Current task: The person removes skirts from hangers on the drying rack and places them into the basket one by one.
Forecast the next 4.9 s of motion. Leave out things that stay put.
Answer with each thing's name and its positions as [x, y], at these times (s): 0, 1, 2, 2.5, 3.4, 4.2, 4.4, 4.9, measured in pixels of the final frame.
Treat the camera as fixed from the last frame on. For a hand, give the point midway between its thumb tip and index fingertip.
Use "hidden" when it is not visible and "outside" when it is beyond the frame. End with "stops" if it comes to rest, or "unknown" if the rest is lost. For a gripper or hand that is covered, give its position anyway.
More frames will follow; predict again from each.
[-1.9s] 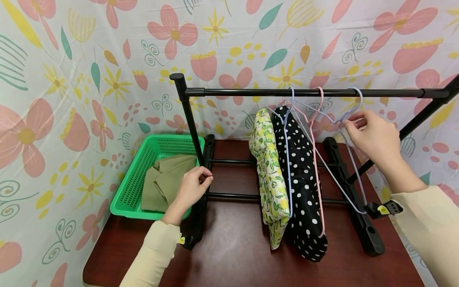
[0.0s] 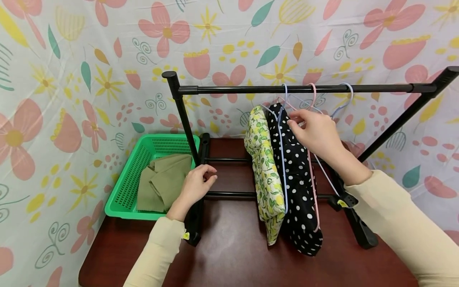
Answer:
left hand: [224, 175] [226, 177] [228, 178] [229, 177] [233, 176] [238, 171] [239, 167] [241, 165]
right hand: [297, 117] [285, 121] [282, 121] [285, 123] [289, 121] [286, 119] [284, 116] [281, 117]

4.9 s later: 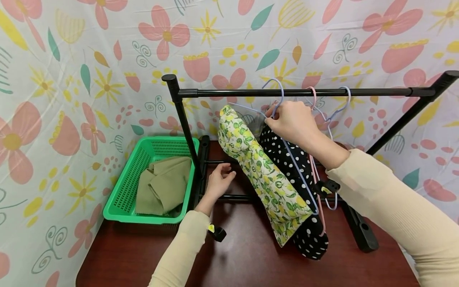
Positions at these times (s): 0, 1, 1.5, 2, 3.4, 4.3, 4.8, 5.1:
lemon-print skirt: [264, 172] [259, 173] [261, 174] [260, 170] [257, 173] [250, 173] [245, 169] [241, 166]
light blue wire hanger: [277, 142] [271, 142] [277, 142] [281, 141] [286, 144] [280, 144] [279, 140] [278, 138]
left hand: [240, 168] [241, 166] [242, 169] [239, 172] [234, 162] [227, 158] [223, 151] [219, 145]
right hand: [281, 120] [270, 120] [278, 119] [282, 118] [288, 119] [283, 123] [284, 119] [287, 117]

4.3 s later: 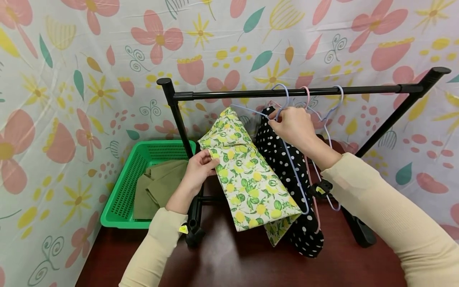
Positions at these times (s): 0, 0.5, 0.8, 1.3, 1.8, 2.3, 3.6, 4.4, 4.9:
lemon-print skirt: [247, 174] [243, 170] [239, 167] [236, 164] [232, 158] [228, 153] [225, 153] [222, 153] [219, 152]
left hand: [224, 160] [220, 152] [216, 146] [210, 141] [199, 133] [185, 129] [173, 129] [169, 129] [164, 125]
right hand: [279, 122] [279, 119] [282, 117] [279, 116] [280, 116] [279, 116] [280, 115] [278, 111] [279, 116]

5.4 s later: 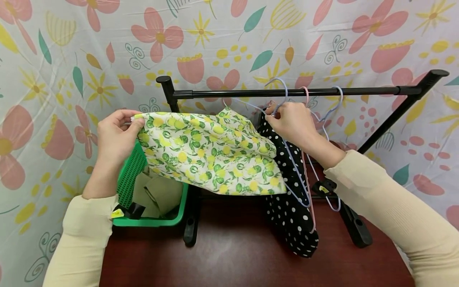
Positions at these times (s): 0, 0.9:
lemon-print skirt: [210, 151] [162, 158]
left hand: [151, 116] [112, 115]

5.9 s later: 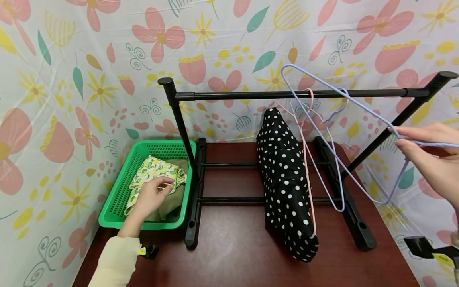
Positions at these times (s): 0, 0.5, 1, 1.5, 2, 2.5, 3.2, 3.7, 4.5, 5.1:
light blue wire hanger: [370, 137] [379, 142] [393, 142] [397, 150] [391, 161] [384, 169] [374, 171] [367, 165] [357, 155] [349, 143]
left hand: [181, 184] [185, 180] [188, 178] [191, 179] [191, 179] [191, 180] [193, 180] stops
right hand: [406, 133] [417, 139] [432, 145] [436, 158] [428, 170] [421, 178] [409, 175] [397, 164] [380, 145] [365, 127]

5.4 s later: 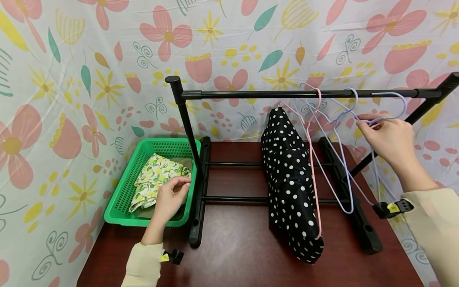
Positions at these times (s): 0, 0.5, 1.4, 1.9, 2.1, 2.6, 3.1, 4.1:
light blue wire hanger: [353, 138] [349, 137] [345, 141] [344, 141] [345, 141] [347, 144] [347, 148] [347, 148]
left hand: [198, 182] [198, 183] [198, 185] [198, 185] [198, 185] [198, 184] [203, 179] [226, 179]
right hand: [368, 121] [361, 118] [353, 123] [352, 124] [353, 126] [371, 120] [371, 124] [328, 117]

